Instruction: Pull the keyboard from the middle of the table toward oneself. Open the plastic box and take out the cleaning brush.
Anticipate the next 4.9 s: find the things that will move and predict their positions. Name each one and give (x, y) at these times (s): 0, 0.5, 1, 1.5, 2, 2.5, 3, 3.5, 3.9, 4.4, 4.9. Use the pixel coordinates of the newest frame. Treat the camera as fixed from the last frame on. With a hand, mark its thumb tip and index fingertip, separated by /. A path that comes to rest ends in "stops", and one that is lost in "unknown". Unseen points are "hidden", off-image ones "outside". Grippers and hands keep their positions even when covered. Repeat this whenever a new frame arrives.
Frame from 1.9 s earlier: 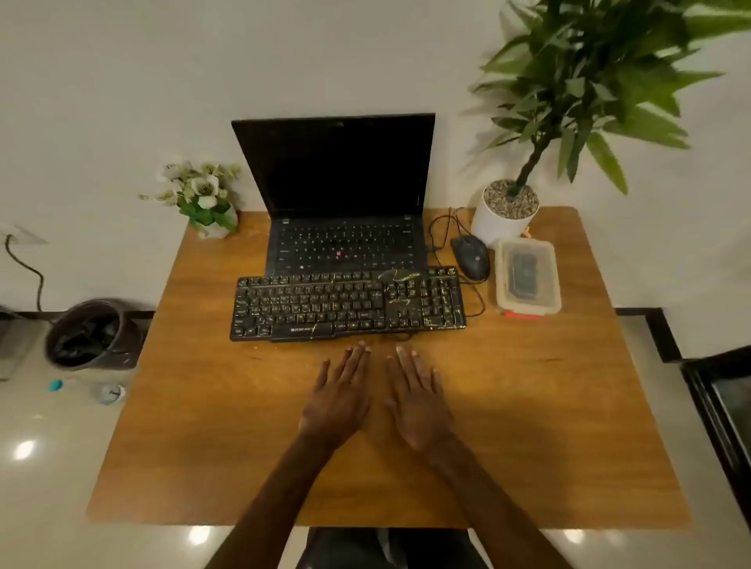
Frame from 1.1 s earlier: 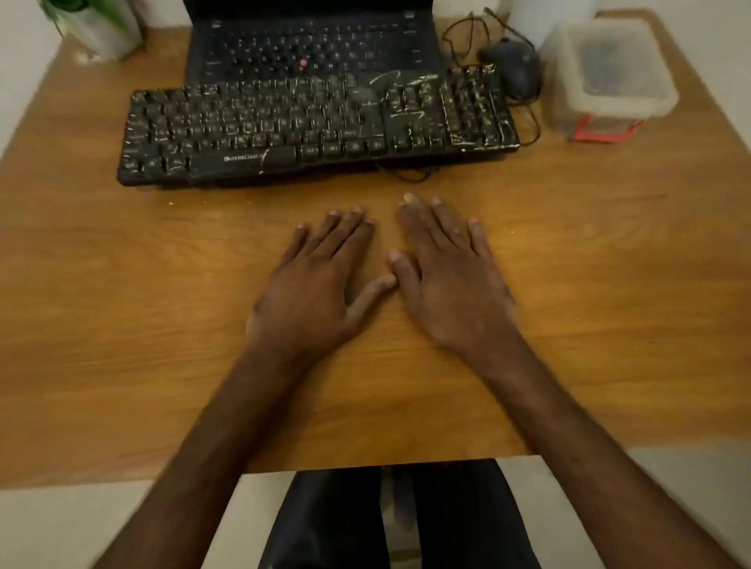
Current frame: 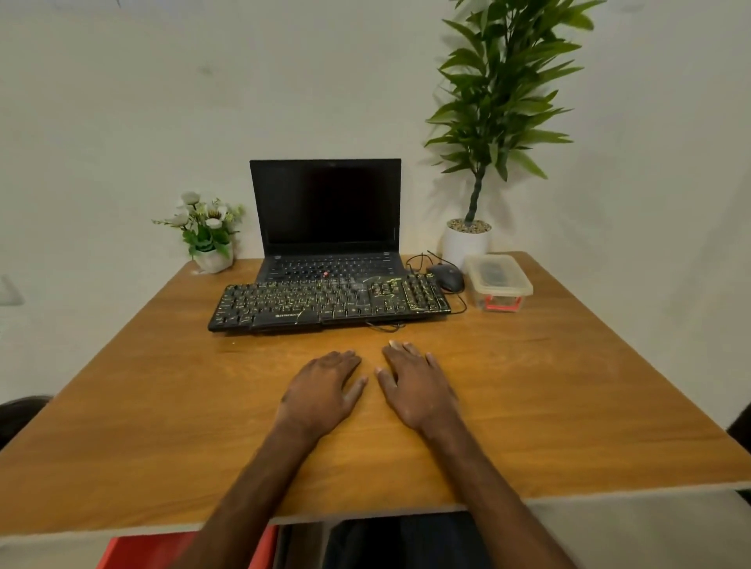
black keyboard with yellow markings: (330, 302) (330, 302) (330, 302) (330, 302) (331, 300) (332, 324) (322, 371) (318, 380) (310, 386) stops
clear plastic box with red latches: (498, 285) (498, 285) (498, 285) (498, 285) (498, 285) (498, 285) (498, 285) (498, 285) (498, 285) (495, 282) (503, 323)
translucent plastic lid: (500, 273) (500, 273) (500, 273) (500, 273) (500, 273) (500, 273) (500, 273) (500, 273) (500, 273) (495, 274) (502, 313)
left hand: (367, 375)/(361, 354) (359, 358)/(354, 354) (352, 334)/(347, 323) (266, 308)/(206, 298) (277, 327)/(210, 295) (263, 368)/(195, 321) (244, 419)/(174, 369) (310, 434)/(265, 366) (436, 404)/(416, 349) stops
right hand: (380, 366)/(385, 343) (382, 358)/(386, 340) (381, 319)/(397, 299) (385, 308)/(431, 288) (388, 316)/(436, 291) (400, 346)/(456, 301) (403, 393)/(461, 340) (404, 400)/(462, 350) (455, 357)/(475, 337) (479, 306)/(499, 282) (478, 346)/(498, 331)

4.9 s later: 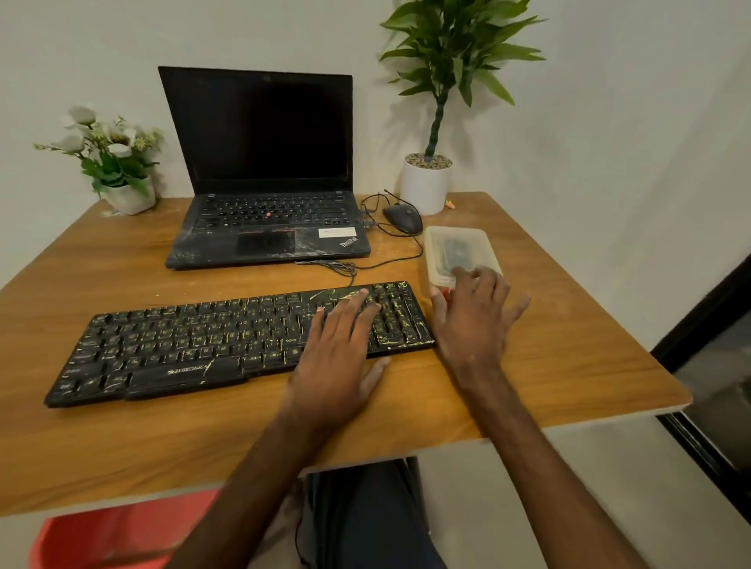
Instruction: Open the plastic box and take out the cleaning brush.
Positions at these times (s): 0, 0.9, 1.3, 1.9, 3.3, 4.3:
clear plastic box with red latches: (462, 265) (475, 331) (468, 331) (464, 314) (463, 304) (469, 302)
translucent plastic lid: (462, 255) (475, 321) (485, 288) (518, 294) hidden (522, 299)
black cleaning brush: hidden hidden (471, 331) (471, 331) (468, 306) (389, 333)
left hand: (392, 353)/(376, 295) (464, 378)/(423, 296) (481, 383)/(432, 293) (474, 361)/(436, 295) (474, 343)/(428, 278) (371, 356)/(339, 264)
right hand: (437, 289)/(457, 273) (442, 347)/(472, 338) (511, 305)/(521, 304) (569, 302)/(559, 302) (451, 293)/(474, 276) (399, 312)/(407, 288)

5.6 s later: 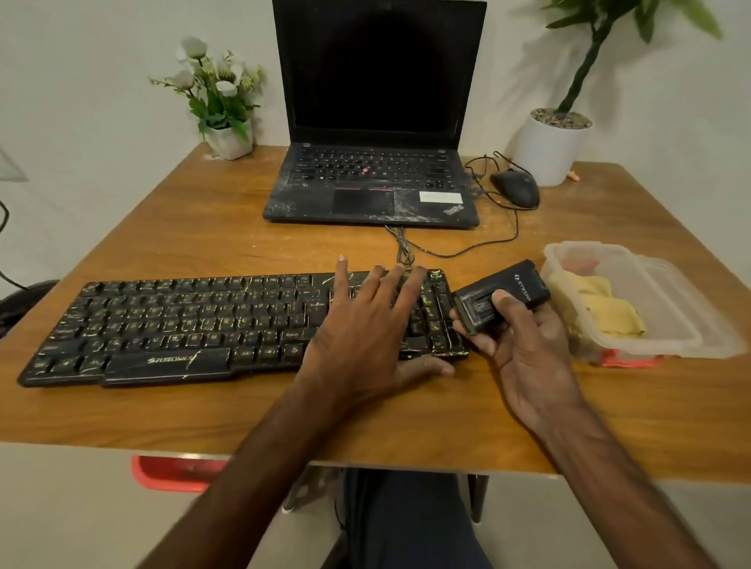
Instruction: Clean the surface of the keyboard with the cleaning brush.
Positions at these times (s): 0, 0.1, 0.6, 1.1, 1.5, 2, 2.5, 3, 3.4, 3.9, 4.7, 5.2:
black keyboard with yellow markings: (256, 324) (256, 324) (256, 324) (256, 324) (256, 324) (256, 324) (256, 324) (256, 324) (256, 324) (256, 324) (240, 336) (237, 345)
black cleaning brush: (501, 296) (502, 298) (520, 301) (506, 334) (488, 357) (468, 366) (484, 374) (501, 375) (475, 376) (491, 381) (497, 373) (487, 384)
left hand: (455, 365)/(419, 262) (457, 369)/(420, 270) (454, 365)/(407, 273) (450, 371)/(396, 267) (445, 380)/(385, 261) (434, 397)/(379, 271) (436, 408)/(386, 275) (438, 405)/(386, 275) (437, 400)/(387, 275) (437, 385)/(384, 277) (424, 396)/(372, 288) (419, 419)/(368, 299)
right hand: (493, 293)/(490, 277) (488, 296)/(493, 280) (493, 306)/(555, 270) (467, 347)/(543, 294) (455, 377)/(507, 322) (436, 382)/(479, 332) (451, 392)/(496, 336) (471, 396)/(519, 341) (446, 395)/(491, 339) (461, 399)/(505, 347) (465, 394)/(530, 333) (470, 412)/(505, 327)

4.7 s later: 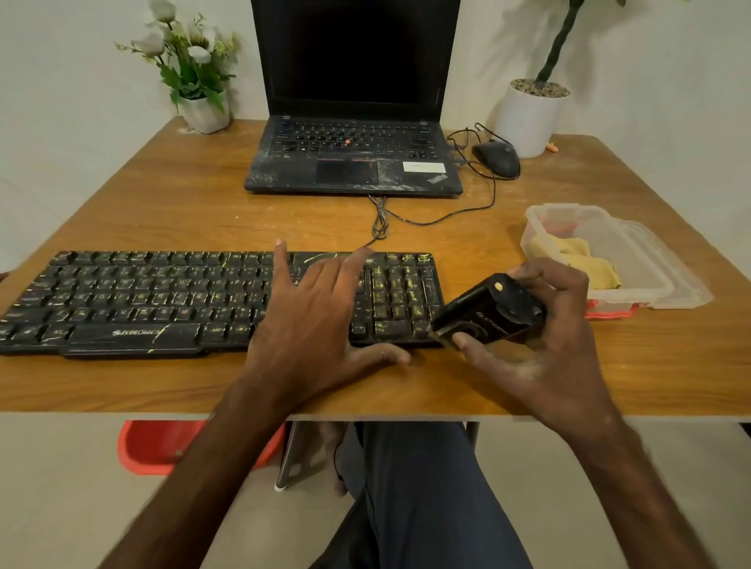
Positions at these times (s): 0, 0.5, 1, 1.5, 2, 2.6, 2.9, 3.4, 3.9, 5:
black cleaning brush: (486, 311) (477, 319) (461, 314) (450, 280) (453, 307) (432, 307) (435, 309) (446, 300) (430, 293) (460, 293)
left hand: (414, 349)/(360, 249) (411, 370)/(357, 260) (411, 365)/(358, 259) stops
right hand: (455, 342)/(516, 273) (460, 356)/(493, 268) (445, 347)/(457, 268) (431, 310)/(451, 230) (436, 336)/(458, 254) (417, 333)/(426, 261) (419, 341)/(425, 264) (429, 331)/(446, 254) (414, 322)/(425, 243) (442, 322)/(464, 241)

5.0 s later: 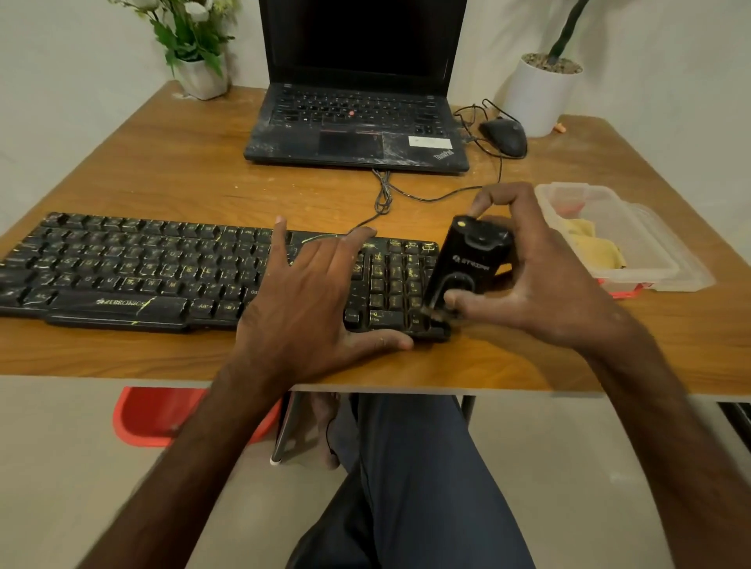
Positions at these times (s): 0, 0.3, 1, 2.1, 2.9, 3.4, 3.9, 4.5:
black keyboard with yellow markings: (227, 273) (227, 273) (227, 273) (216, 285) stops
black cleaning brush: (467, 265) (468, 287) (436, 305) (438, 236) (453, 268) (476, 248) (437, 247) (438, 276)
left hand: (414, 334)/(362, 231) (410, 334)/(358, 229) (411, 342)/(361, 230) (385, 362)/(348, 256) (387, 380)/(347, 255) (387, 377)/(347, 255) (388, 378)/(349, 255) (393, 369)/(350, 253)
right hand: (448, 294)/(474, 211) (448, 317)/(478, 229) (418, 336)/(436, 253) (425, 265)/(430, 195) (437, 298)/(460, 223) (463, 260)/(506, 197) (425, 275)/(434, 202) (432, 307)/(432, 226)

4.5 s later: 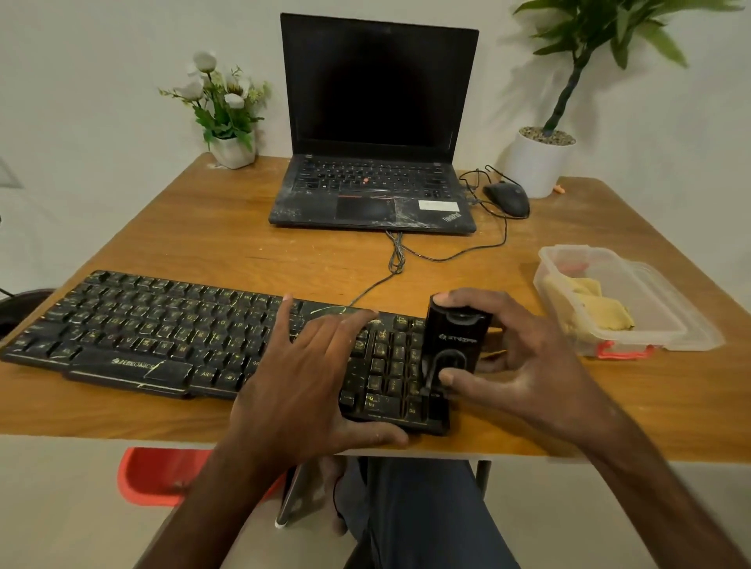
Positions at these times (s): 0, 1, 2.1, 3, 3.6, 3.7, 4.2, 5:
black cleaning brush: (453, 344) (469, 342) (483, 293) (470, 304) (486, 302) (477, 309) (432, 349) (438, 328)
right hand: (447, 373)/(446, 299) (464, 377)/(474, 303) (460, 314)/(490, 254) (458, 322)/(476, 261) (468, 322)/(492, 262) (462, 335)/(489, 272) (426, 376)/(422, 306) (432, 355)/(427, 288)

